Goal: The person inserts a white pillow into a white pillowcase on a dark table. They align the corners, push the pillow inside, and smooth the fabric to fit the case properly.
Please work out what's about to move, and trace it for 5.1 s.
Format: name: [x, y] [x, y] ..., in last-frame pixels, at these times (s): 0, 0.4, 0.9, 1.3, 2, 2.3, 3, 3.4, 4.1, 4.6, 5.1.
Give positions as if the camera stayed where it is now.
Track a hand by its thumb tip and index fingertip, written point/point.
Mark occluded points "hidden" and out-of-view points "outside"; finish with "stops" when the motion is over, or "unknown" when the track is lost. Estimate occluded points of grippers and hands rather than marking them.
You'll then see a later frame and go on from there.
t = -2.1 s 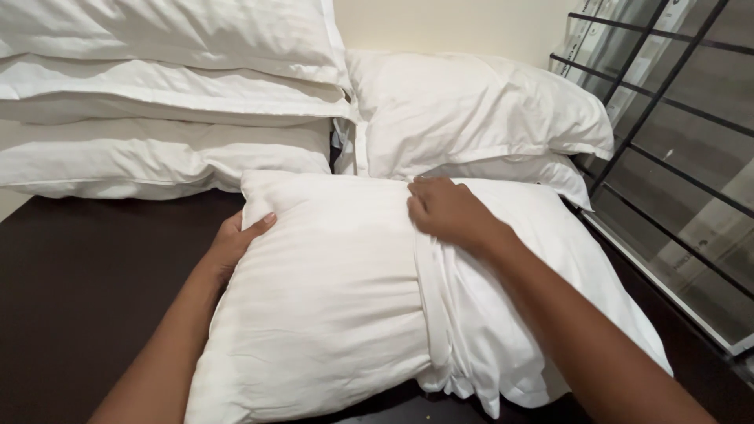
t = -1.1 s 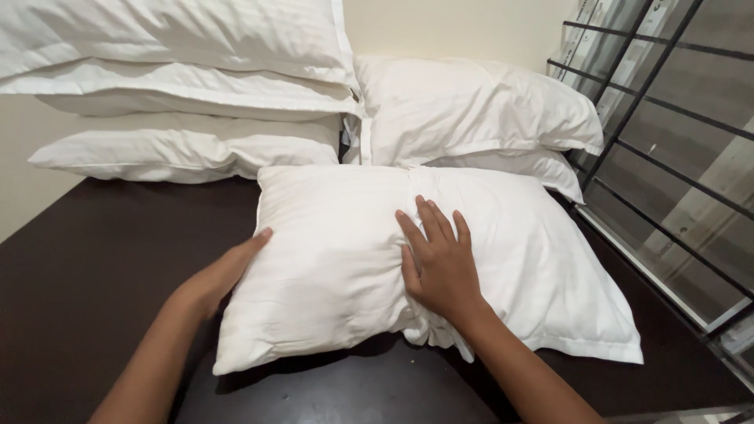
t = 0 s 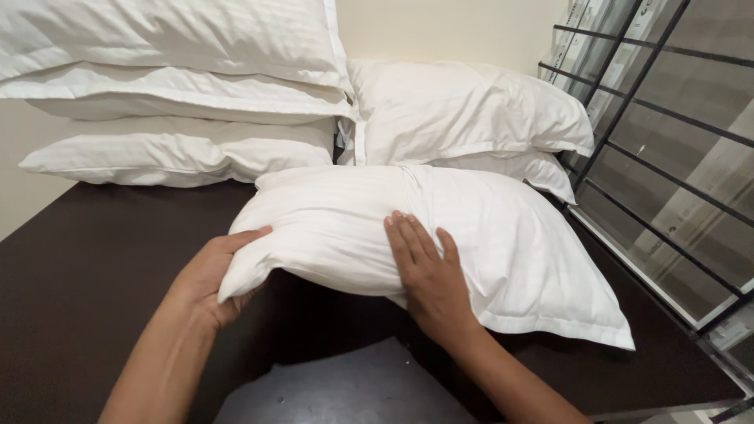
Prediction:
white striped pillow: [353, 230] [363, 235] [362, 239] [360, 245] [357, 262] [361, 272] [358, 266] [360, 264] [357, 265] [351, 263] [358, 253]
white pillowcase: [512, 250] [522, 253] [519, 252] [521, 252] [505, 262] [510, 265] [504, 264] [508, 272] [498, 271] [510, 262] [509, 260]
left hand: [267, 227]/[282, 236] [264, 234]/[279, 246] [257, 258]/[262, 278] [272, 225]/[266, 244] [275, 197]/[276, 216] [273, 192]/[280, 193] [267, 192]/[274, 190] [268, 192]/[274, 191] [271, 195]/[275, 195] [266, 200]/[264, 210] [315, 247]/[300, 202]
right hand: [415, 273]/[392, 220] [428, 286]/[414, 225] [445, 288]/[420, 232] [400, 263]/[409, 211] [357, 174]/[372, 181] [356, 178]/[370, 185] [387, 186]/[385, 189] [426, 185]/[419, 187] [419, 186]/[418, 189] [413, 258]/[407, 212] [424, 316]/[412, 254]

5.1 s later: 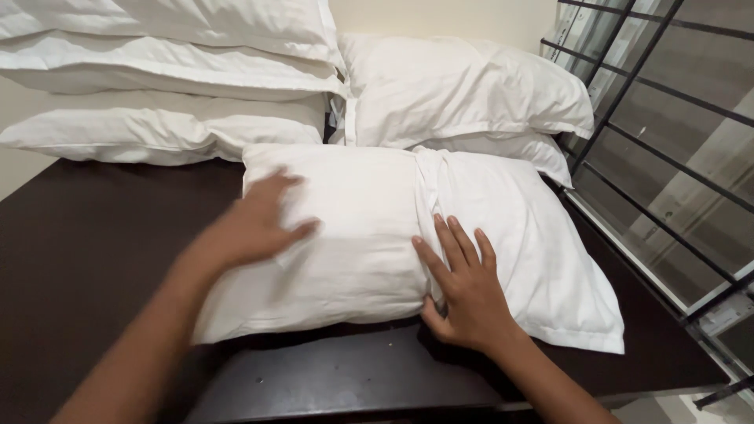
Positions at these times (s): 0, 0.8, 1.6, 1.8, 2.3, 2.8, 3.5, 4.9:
white striped pillow: [359, 236] [370, 216] [382, 213] [385, 210] [387, 206] [391, 229] [379, 226] [370, 248]
white pillowcase: [518, 245] [521, 245] [536, 243] [541, 241] [550, 230] [546, 243] [523, 228] [523, 231]
left hand: [314, 229]/[297, 181] [345, 260]/[366, 223] [342, 256]/[372, 216] [341, 252]/[372, 213] [330, 247]/[365, 207] [374, 215]/[358, 208] [377, 156]/[351, 163] [352, 156]/[335, 162]
right hand: [427, 301]/[416, 238] [400, 306]/[407, 238] [414, 294]/[457, 229] [435, 272]/[458, 219] [492, 271]/[486, 212] [455, 219]/[463, 182] [412, 157]/[419, 151] [386, 144]/[383, 132]

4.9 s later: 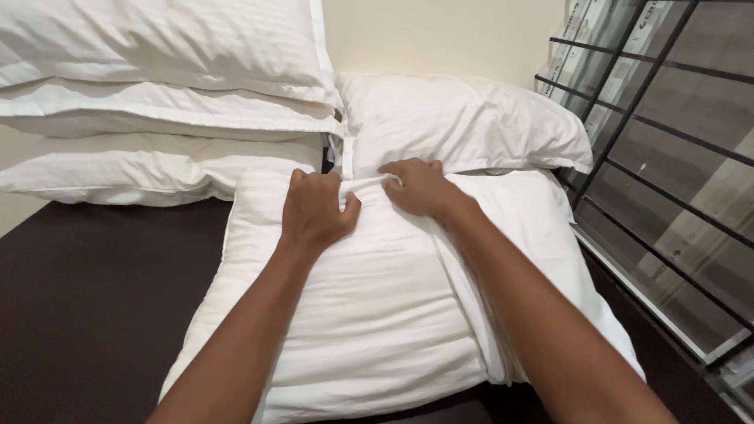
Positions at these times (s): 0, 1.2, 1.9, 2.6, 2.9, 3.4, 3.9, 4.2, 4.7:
white striped pillow: [371, 289] [369, 290] [369, 291] [372, 299] [370, 296] [370, 287] [373, 278] [377, 262] [379, 265]
white pillowcase: [530, 271] [520, 276] [528, 286] [540, 302] [545, 296] [552, 299] [549, 297] [547, 296] [545, 289]
left hand: [352, 195]/[335, 201] [350, 196]/[333, 204] [348, 196]/[332, 203] [337, 199]/[335, 200] [348, 237]/[349, 217] [434, 351]/[408, 261] [383, 330]/[411, 274] [367, 301]/[395, 260] [366, 305]/[398, 268]
right hand: [386, 182]/[383, 169] [433, 186]/[434, 183] [436, 196]/[433, 198] [439, 275]/[446, 229] [452, 297]/[463, 243] [451, 259]/[457, 222] [450, 265]/[465, 223] [433, 346]/[443, 270] [485, 344]/[469, 274]

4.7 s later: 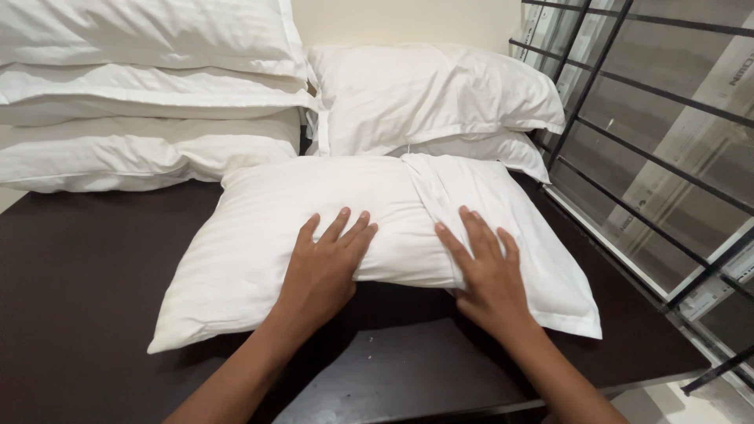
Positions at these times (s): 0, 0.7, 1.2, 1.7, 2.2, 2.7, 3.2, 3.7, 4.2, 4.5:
white striped pillow: [353, 224] [346, 232] [346, 230] [350, 232] [347, 237] [343, 237] [350, 242] [352, 251] [356, 260] [352, 262]
white pillowcase: [509, 236] [511, 238] [510, 235] [514, 234] [517, 238] [513, 230] [515, 244] [524, 247] [513, 244] [507, 246]
left hand: [344, 262]/[371, 225] [386, 281]/[403, 253] [382, 275]/[401, 260] [374, 286]/[402, 261] [381, 305]/[403, 259] [397, 304]/[404, 256] [380, 166]/[376, 172] [370, 163]/[359, 167] [366, 160]/[353, 176] [362, 158]/[350, 177]
right hand: [457, 292]/[438, 226] [463, 295]/[443, 233] [487, 295]/[471, 223] [482, 299]/[486, 222] [422, 189]/[440, 161] [404, 166]/[413, 167] [418, 169]/[418, 158] [419, 172]/[421, 161] [388, 156]/[391, 154] [398, 160]/[405, 159]

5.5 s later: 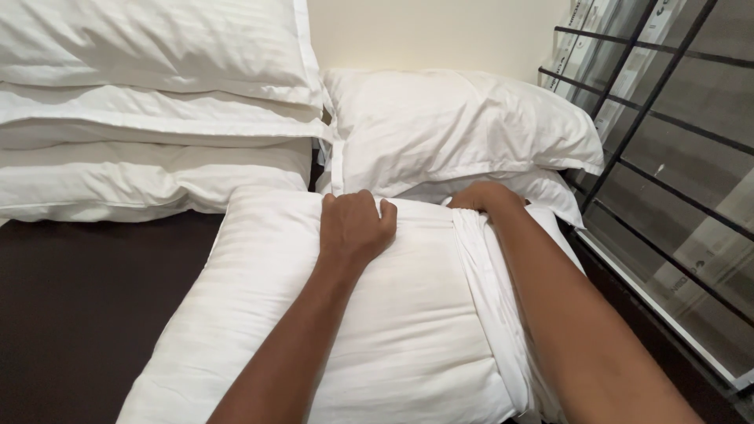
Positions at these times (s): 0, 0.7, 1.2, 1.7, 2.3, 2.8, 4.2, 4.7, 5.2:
white striped pillow: [365, 312] [368, 314] [366, 311] [359, 288] [363, 279] [368, 278] [371, 287] [360, 281] [365, 291]
white pillowcase: [533, 306] [543, 313] [557, 311] [558, 298] [565, 308] [574, 314] [580, 298] [551, 285] [563, 286]
left hand: [384, 201]/[370, 220] [384, 199]/[370, 216] [382, 196]/[369, 206] [444, 287]/[432, 246] [427, 316]/[445, 273] [426, 312]/[446, 277] [476, 318]/[438, 284] [423, 196]/[410, 194] [407, 190]/[393, 192]
right hand: [460, 205]/[469, 202] [461, 208]/[449, 194] [461, 274]/[458, 231] [464, 235]/[453, 214] [475, 284]/[454, 253] [485, 349]/[471, 277] [530, 320]/[533, 283] [468, 203]/[467, 188] [460, 204]/[463, 189]

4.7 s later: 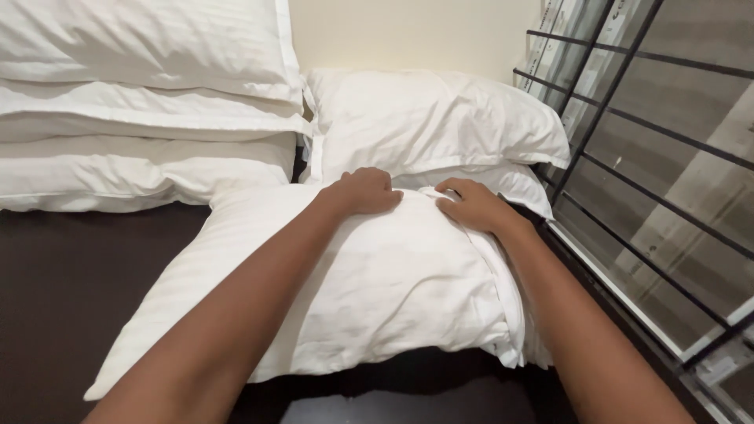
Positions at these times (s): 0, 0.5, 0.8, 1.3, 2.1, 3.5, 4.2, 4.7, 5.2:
white striped pillow: [336, 280] [342, 291] [348, 286] [351, 286] [348, 285] [341, 303] [345, 301] [338, 300] [346, 298]
white pillowcase: [518, 280] [531, 281] [531, 274] [521, 255] [515, 266] [535, 303] [554, 320] [549, 314] [552, 308]
left hand: [397, 196]/[384, 194] [383, 192]/[371, 194] [385, 187]/[368, 199] [384, 179]/[369, 198] [385, 181]/[369, 201] [440, 240]/[431, 238] [479, 391]/[496, 314] [473, 344]/[486, 309] [465, 347]/[484, 312]
right hand: [440, 203]/[439, 188] [434, 204]/[437, 190] [430, 200]/[437, 184] [420, 174]/[430, 176] [451, 184]/[463, 181] [479, 265]/[484, 224] [508, 381]/[506, 306] [491, 376]/[498, 311] [534, 376]/[519, 304]

